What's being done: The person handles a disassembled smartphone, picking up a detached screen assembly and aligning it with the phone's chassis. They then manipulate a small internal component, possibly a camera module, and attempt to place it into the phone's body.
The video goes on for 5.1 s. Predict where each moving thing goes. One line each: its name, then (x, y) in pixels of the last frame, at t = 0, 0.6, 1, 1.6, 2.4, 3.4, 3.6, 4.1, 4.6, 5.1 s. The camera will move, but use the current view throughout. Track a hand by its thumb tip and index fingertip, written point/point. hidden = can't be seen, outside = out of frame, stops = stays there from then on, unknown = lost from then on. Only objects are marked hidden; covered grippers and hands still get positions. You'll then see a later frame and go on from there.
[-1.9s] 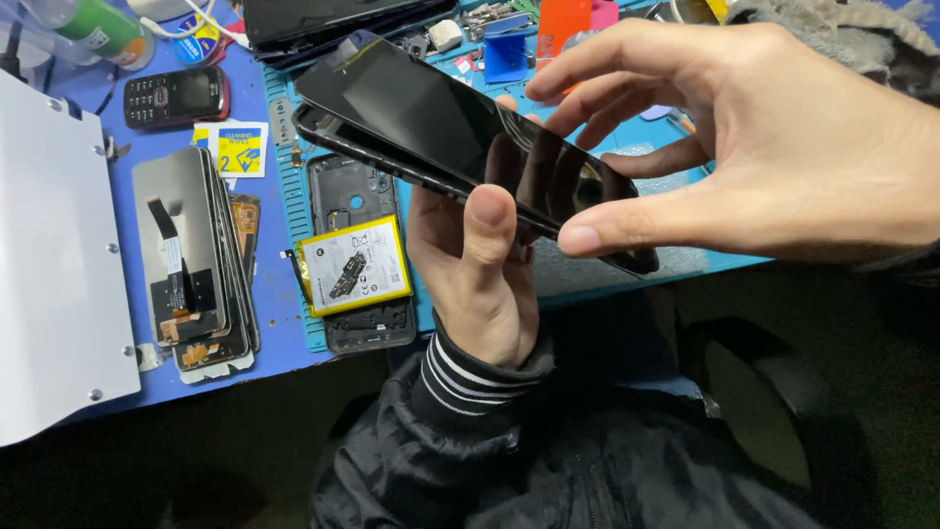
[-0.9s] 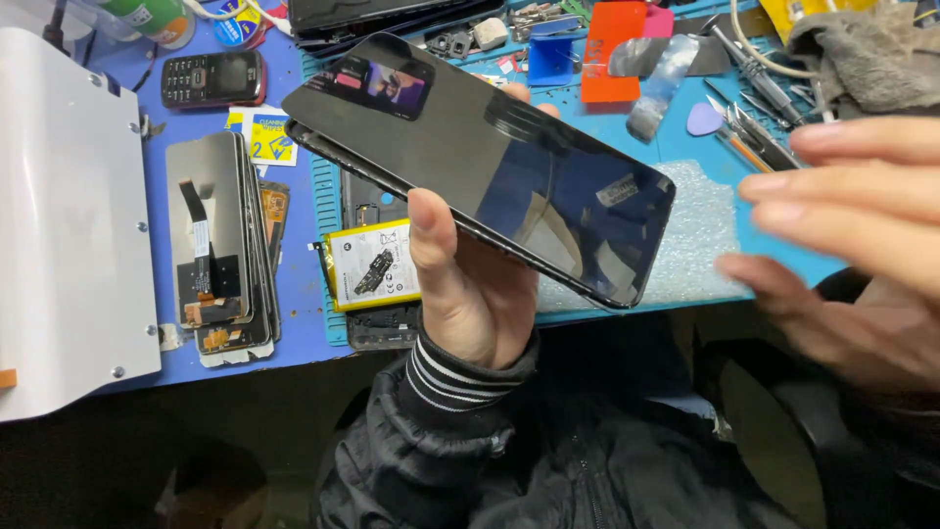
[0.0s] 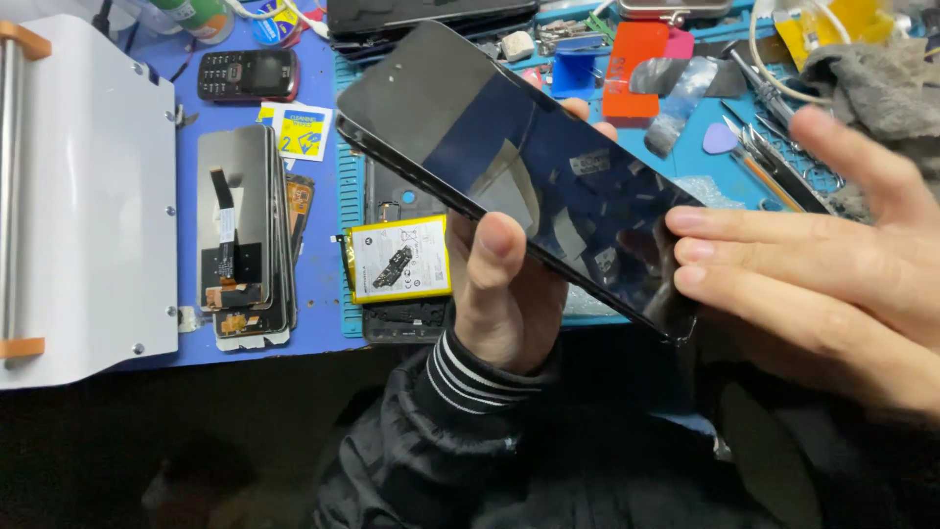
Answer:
black smartphone chassis with screen: (521, 179) (610, 190) (619, 195) (619, 199) (648, 218) (628, 207) (622, 200) (589, 192) (589, 201) (602, 202)
left hand: (506, 223)/(528, 107) (642, 314)/(646, 161) (658, 318)/(640, 155) (663, 328)/(657, 154) (651, 341)/(662, 129) (663, 334)/(661, 132) (657, 328)/(657, 172) (610, 298)/(615, 118) (611, 305)/(617, 139) (610, 319)/(612, 179)
right hand: (732, 349)/(680, 269) (787, 383)/(718, 273) (739, 448)/(648, 273) (732, 418)/(665, 281) (748, 391)/(680, 305) (740, 422)/(656, 277) (712, 439)/(643, 236) (661, 345)/(586, 233) (676, 312)/(610, 253) (643, 308)/(591, 236)

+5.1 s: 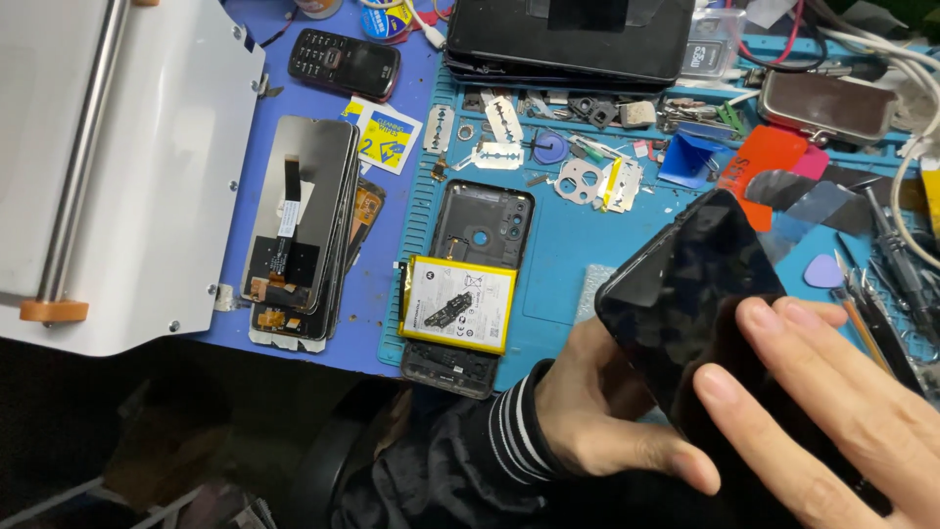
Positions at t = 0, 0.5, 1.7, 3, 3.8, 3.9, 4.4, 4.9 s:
black smartphone chassis with screen: (720, 338) (741, 334) (737, 334) (747, 362) (729, 355) (734, 351) (719, 335) (711, 336)
left hand: (703, 479)/(731, 307) (720, 486)/(696, 237) (729, 457)/(717, 224) (737, 477)/(671, 213) (723, 456)/(665, 223) (723, 455)/(665, 224) (715, 449)/(652, 217) (715, 458)/(655, 219)
right hand: (741, 474)/(701, 377) (773, 510)/(730, 386) (767, 428)/(715, 332) (752, 497)/(716, 358) (767, 481)/(720, 356) (752, 504)/(717, 358) (727, 499)/(694, 346) (725, 501)/(689, 348)

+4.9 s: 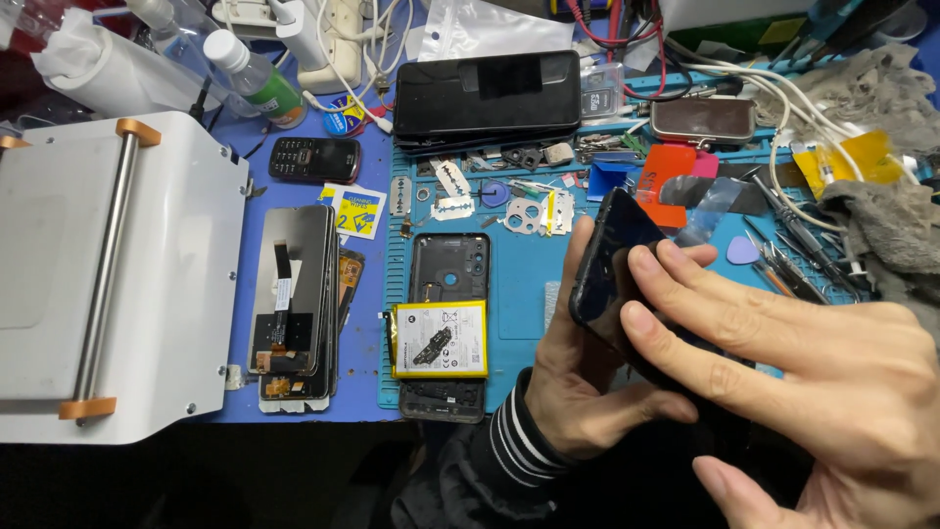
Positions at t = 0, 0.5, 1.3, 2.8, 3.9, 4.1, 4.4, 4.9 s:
black smartphone chassis with screen: (651, 309) (651, 306) (662, 320) (657, 312) (619, 307) (626, 308) (621, 309) (641, 287)
left hand: (687, 414)/(586, 229) (684, 411)/(587, 232) (677, 443)/(612, 255) (687, 422)/(595, 233) (622, 345)/(530, 214) (615, 335)/(545, 229) (608, 333)/(539, 227) (696, 318)/(534, 204)
right hand: (702, 447)/(632, 318) (710, 438)/(630, 316) (688, 427)/(640, 341) (690, 460)/(632, 315) (758, 375)/(654, 332) (744, 316)/(655, 329) (736, 313)/(650, 320) (703, 342)/(664, 273)

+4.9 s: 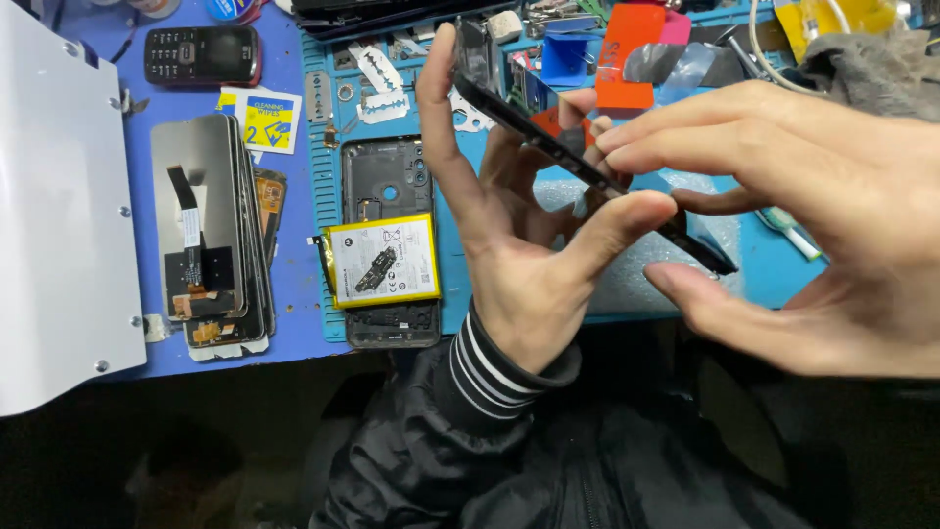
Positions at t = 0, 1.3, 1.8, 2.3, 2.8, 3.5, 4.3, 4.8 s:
black smartphone chassis with screen: (587, 165) (704, 121) (656, 169) (672, 220) (646, 242) (652, 243) (666, 218) (620, 242)
left hand: (657, 203)/(439, 53) (603, 222)/(598, 214) (600, 262)/(587, 288) (365, 304)/(310, 233) (513, 337)/(466, 182) (535, 298)/(540, 133) (542, 356)/(500, 138) (519, 336)/(494, 142)
right hand: (664, 232)/(618, 142) (712, 206)/(757, 89) (693, 242)/(711, 139) (734, 254)/(696, 176) (673, 248)/(630, 225) (694, 243)/(651, 225) (701, 227)/(651, 195) (645, 243)/(602, 223)

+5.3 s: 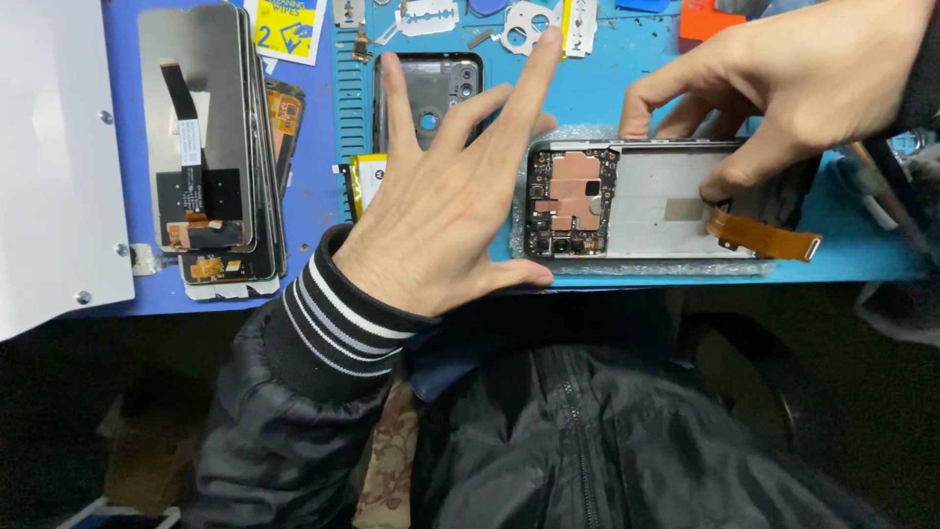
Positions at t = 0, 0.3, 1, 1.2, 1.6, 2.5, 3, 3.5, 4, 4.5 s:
black smartphone chassis with screen: (664, 200) (666, 193) (654, 196) (648, 198) (653, 205) (651, 209) (651, 211) (641, 208) (635, 199) (631, 195)
left hand: (558, 299)/(539, 51) (561, 298)/(541, 46) (559, 296)/(562, 46) (589, 328)/(621, 53) (642, 268)/(663, 130) (640, 272)/(644, 144) (649, 281)/(648, 137) (644, 283)/(606, 162) (653, 281)/(615, 137) (633, 274)/(625, 119)
right hand: (700, 203)/(654, 176) (703, 197)/(658, 162) (688, 200)/(641, 161) (683, 201)/(633, 155) (675, 203)/(617, 175) (671, 198)/(664, 162) (672, 158)/(655, 159) outside/(932, 103) (817, 275)/(798, 239) (848, 248)/(824, 231)

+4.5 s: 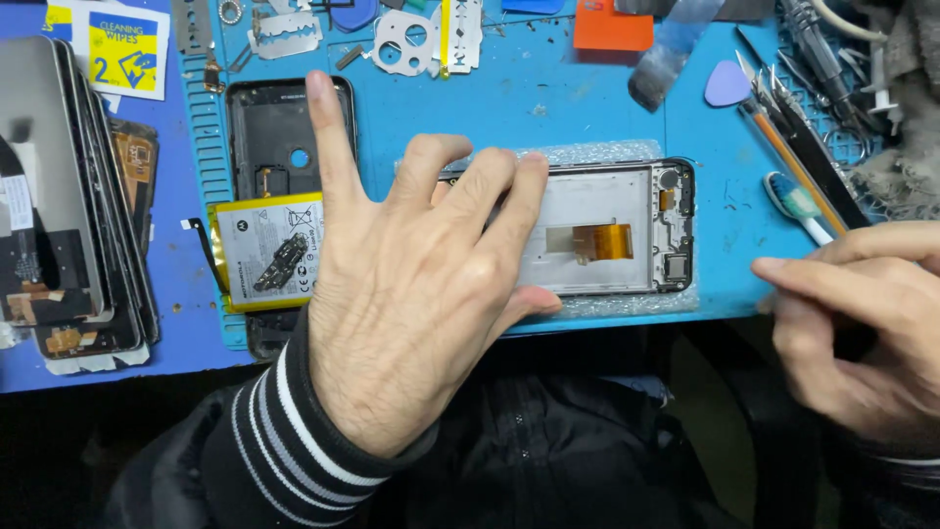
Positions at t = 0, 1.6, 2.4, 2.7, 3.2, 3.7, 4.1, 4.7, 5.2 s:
black smartphone chassis with screen: (546, 231) (562, 242) stops
small black circuit board: hidden (245, 274) (361, 277) (604, 136) (593, 79) (592, 61) (610, 64) stops
left hand: (557, 314)/(529, 147) (224, 272)/(215, 297) (349, 273)/(339, 296) (540, 135)/(551, 161) (510, 14)/(563, 62) outside/(570, 55) (586, 74)/(603, 82) (582, 57)/(617, 85) (569, 45)/(613, 79)

